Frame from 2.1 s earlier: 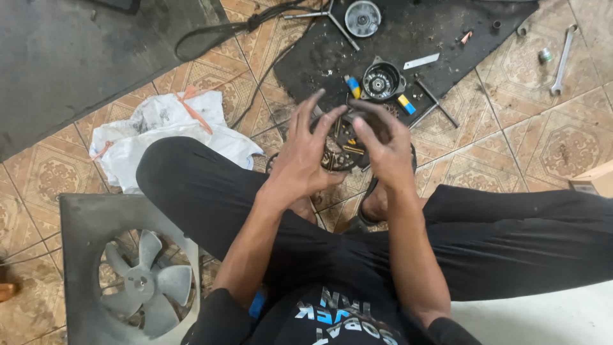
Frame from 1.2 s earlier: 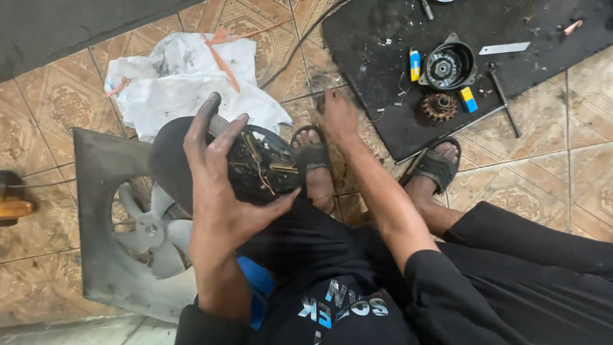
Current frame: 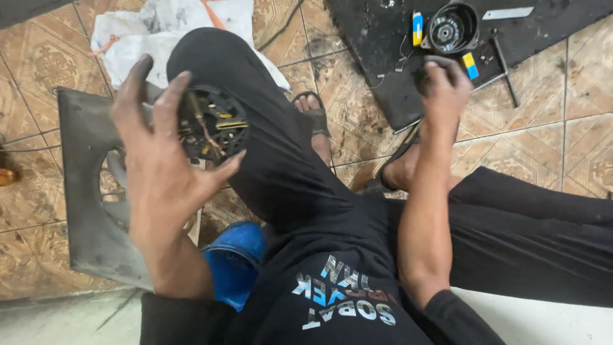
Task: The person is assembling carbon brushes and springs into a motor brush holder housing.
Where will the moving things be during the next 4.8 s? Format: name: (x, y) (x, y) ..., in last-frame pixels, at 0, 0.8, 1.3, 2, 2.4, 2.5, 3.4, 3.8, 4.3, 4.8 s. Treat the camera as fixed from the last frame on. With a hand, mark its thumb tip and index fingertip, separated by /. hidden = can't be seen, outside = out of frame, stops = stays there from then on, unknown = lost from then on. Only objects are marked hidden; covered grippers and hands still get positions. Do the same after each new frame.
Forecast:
round black motor brush holder: (206, 125) (297, 110) (309, 102) (327, 102) (326, 106) (325, 107) (329, 105) stops
thin metal wire: hidden (332, 53) (342, 44) (367, 45) (374, 40) (374, 41) (375, 44) hidden hidden hidden
left hand: (244, 151)/(185, 71) (313, 151)/(288, 58) (321, 144)/(294, 48) (359, 143)/(328, 60) (327, 163)/(328, 63) (322, 162)/(327, 62) (331, 153)/(334, 63) (335, 150)/(334, 58) (338, 152)/(334, 61) (328, 143)/(335, 58)
right hand: (433, 67)/(429, 58) (312, 73)/(308, 55) (322, 71)/(321, 57) (345, 72)/(346, 65) (345, 76)/(349, 67) (345, 77)/(350, 68) (376, 67)/(386, 38) (357, 79)/(351, 65) (342, 84)/(349, 62) (376, 85)/(366, 76)

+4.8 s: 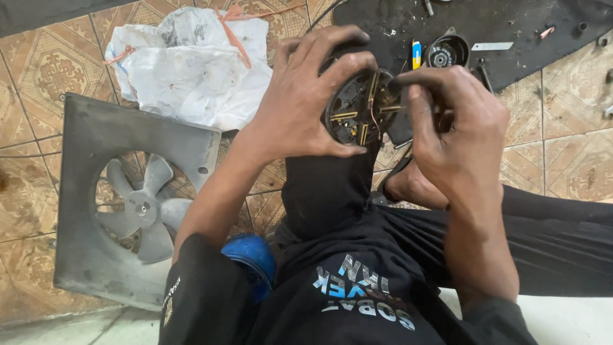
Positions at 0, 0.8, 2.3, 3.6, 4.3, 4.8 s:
left hand: (356, 149)/(371, 66) (359, 149)/(372, 68) (362, 147)/(376, 69) (370, 145)/(382, 67) (379, 139)/(375, 62) (370, 140)/(362, 53)
right hand: (413, 91)/(405, 83) (403, 91)/(396, 80) (404, 92)/(398, 78) (398, 88)/(393, 76) (394, 85)/(390, 76) (390, 89)/(390, 75)

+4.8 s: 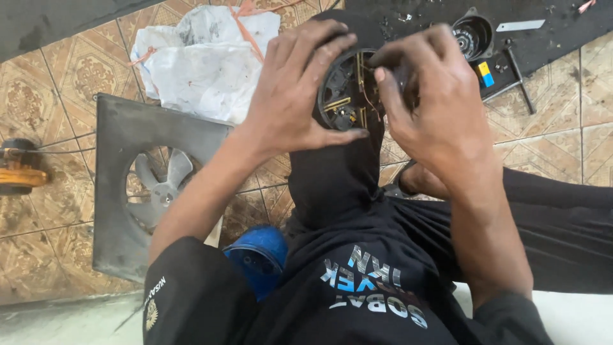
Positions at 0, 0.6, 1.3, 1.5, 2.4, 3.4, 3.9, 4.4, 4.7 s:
round black motor brush holder: (352, 91) (360, 106) (358, 133) (355, 131) (354, 129) (348, 132) (348, 136) stops
left hand: (368, 128)/(353, 37) (356, 130)/(346, 76) (346, 153)/(329, 147) (343, 159)/(326, 155) (347, 165)/(325, 170) (343, 179)/(316, 165) (351, 166)/(338, 148) (352, 165)/(338, 154) (351, 164)/(339, 153)
right hand: (382, 75)/(382, 60) (380, 110)/(384, 64) (370, 151)/(375, 109) (367, 154)/(382, 112) (364, 161)/(373, 120) (362, 162)/(383, 118) (359, 156)/(379, 114) stops

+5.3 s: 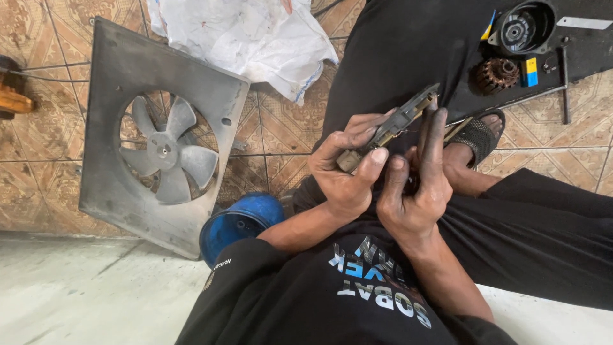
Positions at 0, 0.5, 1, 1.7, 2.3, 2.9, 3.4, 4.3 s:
left hand: (390, 150)/(380, 134) (386, 155)/(378, 142) (380, 157)/(376, 146) (375, 160)/(373, 148) (385, 157)/(382, 139) (382, 119)/(389, 93) (376, 116)/(389, 92) (377, 114)/(388, 92)
right hand: (399, 152)/(444, 113) (403, 155)/(450, 120) (401, 158)/(450, 126) (400, 156)/(455, 125) (418, 156)/(441, 129) (417, 142)/(422, 125) (410, 133)/(405, 114) (405, 139)/(398, 118)

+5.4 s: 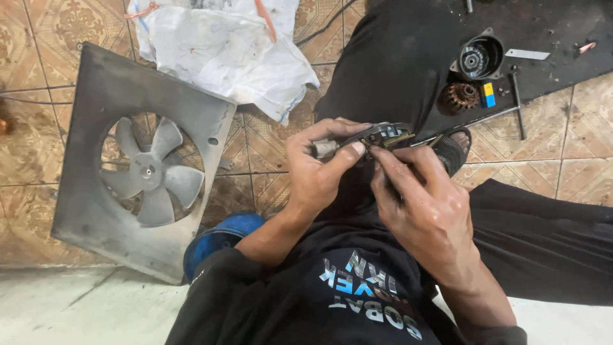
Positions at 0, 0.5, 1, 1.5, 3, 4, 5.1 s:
left hand: (355, 152)/(365, 134) (353, 152)/(362, 138) (358, 155)/(358, 141) (356, 156)/(358, 143) stops

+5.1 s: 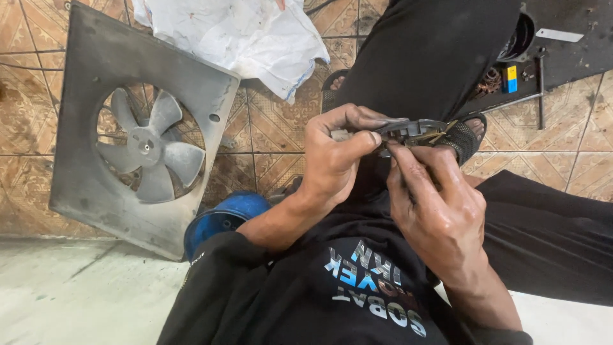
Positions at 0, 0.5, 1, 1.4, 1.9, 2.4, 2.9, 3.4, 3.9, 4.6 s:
round black motor brush holder: (407, 130) (404, 126) (403, 129) (409, 129) (406, 138) (405, 131) (395, 136) (399, 122) (406, 116) (406, 117)
left hand: (375, 141)/(376, 136) (370, 138)/(367, 135) (368, 140)/(369, 135) (372, 139)/(377, 130) (379, 122)/(372, 102) (383, 115)/(382, 103) (428, 159)/(390, 110) (442, 135)/(399, 92) (442, 128)/(403, 85) (442, 140)/(393, 89)
right hand: (403, 163)/(393, 140) (404, 162)/(395, 140) (402, 163)/(395, 141) (406, 161)/(399, 139) (462, 133)/(469, 104) (422, 138)/(442, 120) (417, 142)/(433, 129) (419, 132)/(433, 121) (425, 126)/(437, 113) (429, 128)/(434, 113)

